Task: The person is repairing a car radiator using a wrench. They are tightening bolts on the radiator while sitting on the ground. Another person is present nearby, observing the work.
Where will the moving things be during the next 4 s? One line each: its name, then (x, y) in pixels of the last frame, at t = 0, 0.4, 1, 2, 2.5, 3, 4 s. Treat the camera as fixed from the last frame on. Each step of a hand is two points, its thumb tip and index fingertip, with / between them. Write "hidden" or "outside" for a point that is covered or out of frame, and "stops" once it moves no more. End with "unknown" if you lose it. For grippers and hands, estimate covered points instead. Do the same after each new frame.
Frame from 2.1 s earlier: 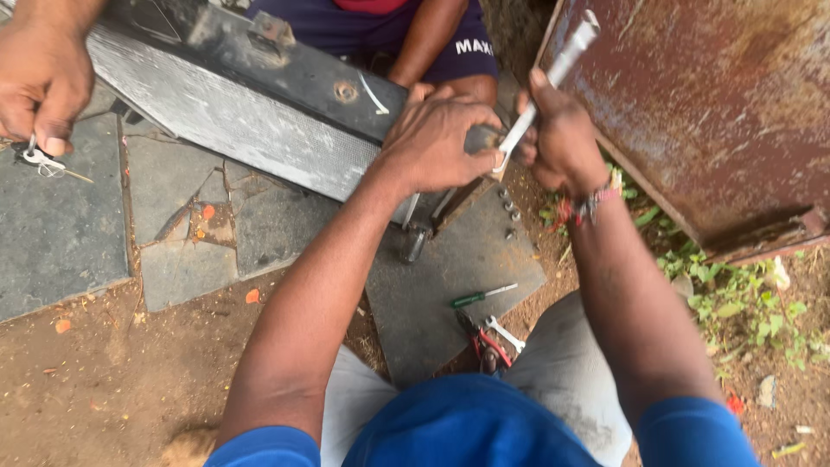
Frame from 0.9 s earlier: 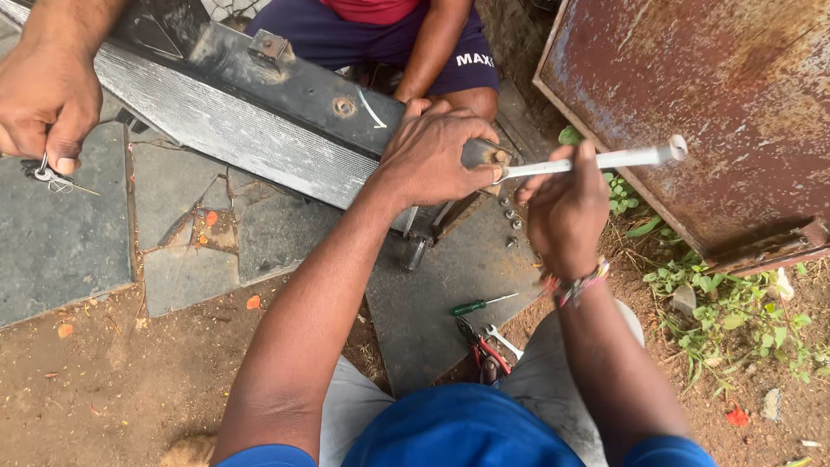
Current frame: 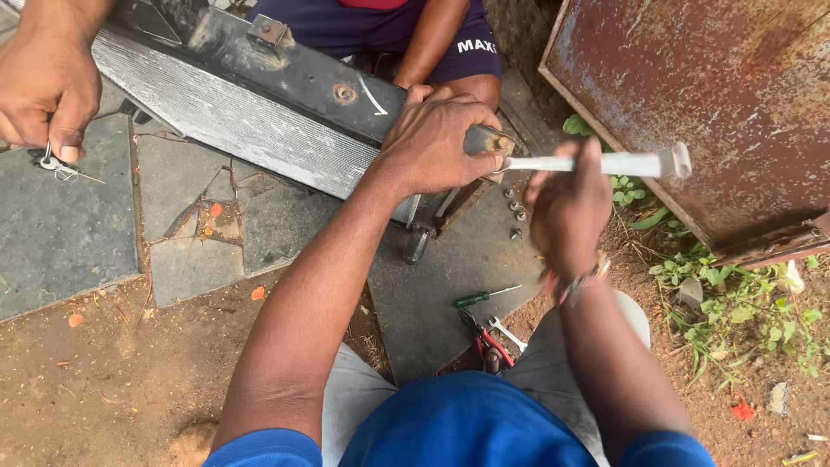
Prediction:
long silver ring wrench: (594, 163) (591, 132) (566, 124) (607, 121) (576, 104) (574, 204) (530, 176)
left hand: (495, 171)/(492, 134) (502, 167)/(491, 136) (497, 171)/(492, 139) (493, 153)/(487, 137) (494, 140)/(487, 137) (495, 140)/(483, 133) (501, 149)/(489, 133)
right hand: (594, 140)/(556, 153) (597, 119)/(565, 139) (572, 92)/(549, 121) (622, 103)/(592, 118) (580, 81)/(554, 101) (571, 187)/(550, 173) (524, 151)/(513, 126)

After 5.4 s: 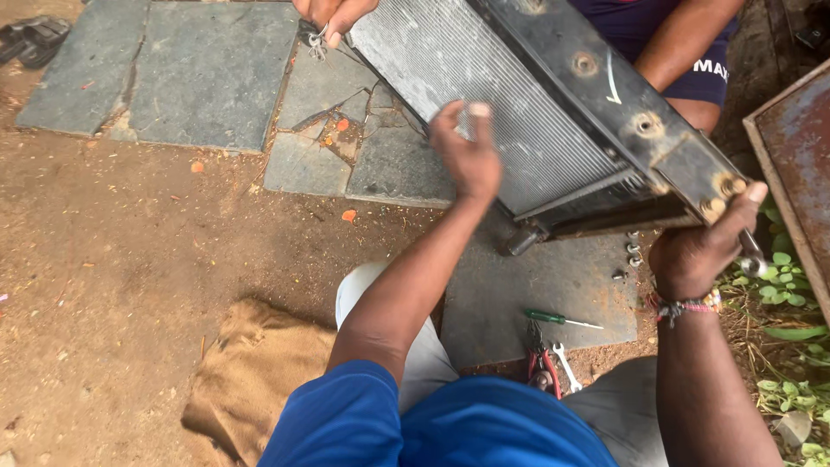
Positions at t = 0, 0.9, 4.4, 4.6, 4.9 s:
long silver ring wrench: (747, 241) (721, 252) (736, 182) (663, 131) (643, 152)
car radiator with black frame: (519, 91) (513, 114) hidden hidden (500, 88)
right hand: (766, 197)/(713, 174) (699, 210)/(680, 204) (714, 169)/(695, 178) (638, 123)/(643, 102) (615, 146)/(623, 115)

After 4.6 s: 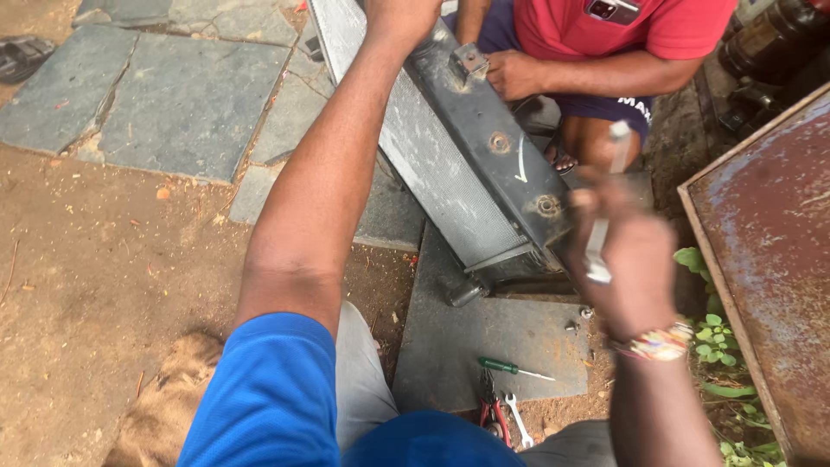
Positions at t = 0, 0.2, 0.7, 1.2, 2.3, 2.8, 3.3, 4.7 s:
long silver ring wrench: (606, 208) (588, 224) (654, 295) (790, 375) (822, 422) hidden hidden hidden
car radiator with black frame: hidden (458, 151) (488, 177) (530, 165) (614, 193) (661, 153) (627, 151) (464, 142)
right hand: (583, 198)/(589, 179) (562, 216)/(571, 188) (628, 283)/(632, 248) (765, 351)/(762, 328) (828, 380)/(799, 368) unknown

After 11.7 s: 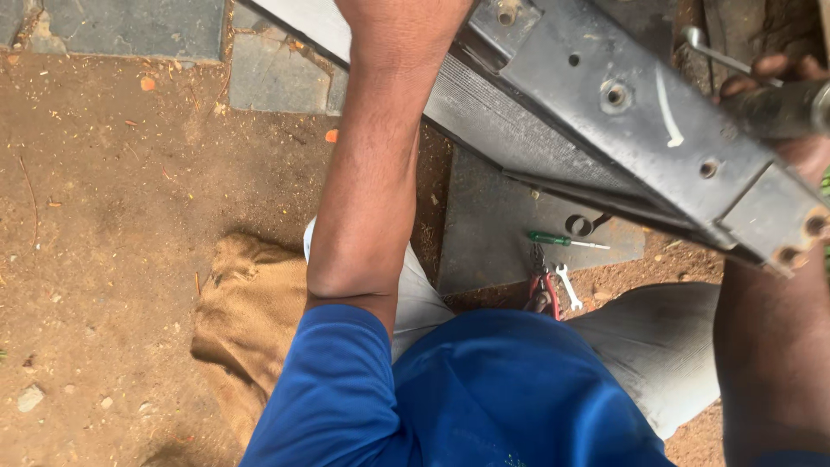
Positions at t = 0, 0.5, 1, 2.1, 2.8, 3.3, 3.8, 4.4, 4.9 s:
long silver ring wrench: (750, 71) (802, 96) outside outside outside outside outside outside outside
car radiator with black frame: (532, 97) (511, 84) (483, 67) hidden (430, 41) (438, 52) (422, 55) (415, 33) (437, 38)

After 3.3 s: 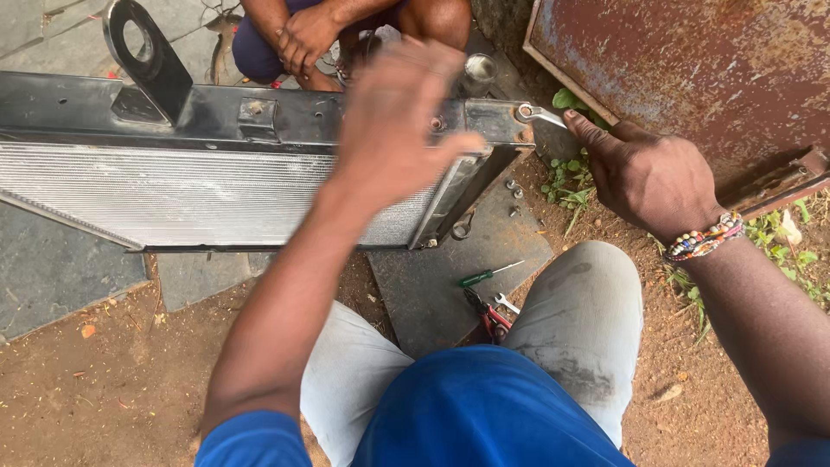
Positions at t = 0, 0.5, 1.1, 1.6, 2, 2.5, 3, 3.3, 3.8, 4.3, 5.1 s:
long silver ring wrench: (607, 140) (604, 141) (607, 133) (609, 118) (618, 117) (616, 102) (572, 70) (581, 66) (614, 90) (626, 121) (607, 127)
car radiator with black frame: (259, 169) (261, 179) (254, 169) (272, 165) (271, 163) (272, 158) (279, 153) (276, 153) (272, 153) (258, 167) (274, 179)
left hand: (469, 144)/(438, 58) (488, 153)/(489, 89) (486, 125)/(500, 84) (518, 107)/(521, 92) (521, 111)/(527, 85) (521, 102)/(531, 73) (514, 78)/(533, 43) (519, 78)/(540, 37) (517, 88)/(534, 58) (510, 118)/(516, 103) (487, 121)/(500, 103)
right hand: (591, 157)/(567, 115) (599, 150)/(571, 119) (590, 128)/(579, 108) (598, 117)/(590, 98) (604, 114)/(601, 102) (563, 101)/(562, 101) (479, 86)/(481, 95) (525, 90)/(527, 102) (616, 109)/(615, 111) (603, 119)/(616, 122) (576, 125)/(599, 129)

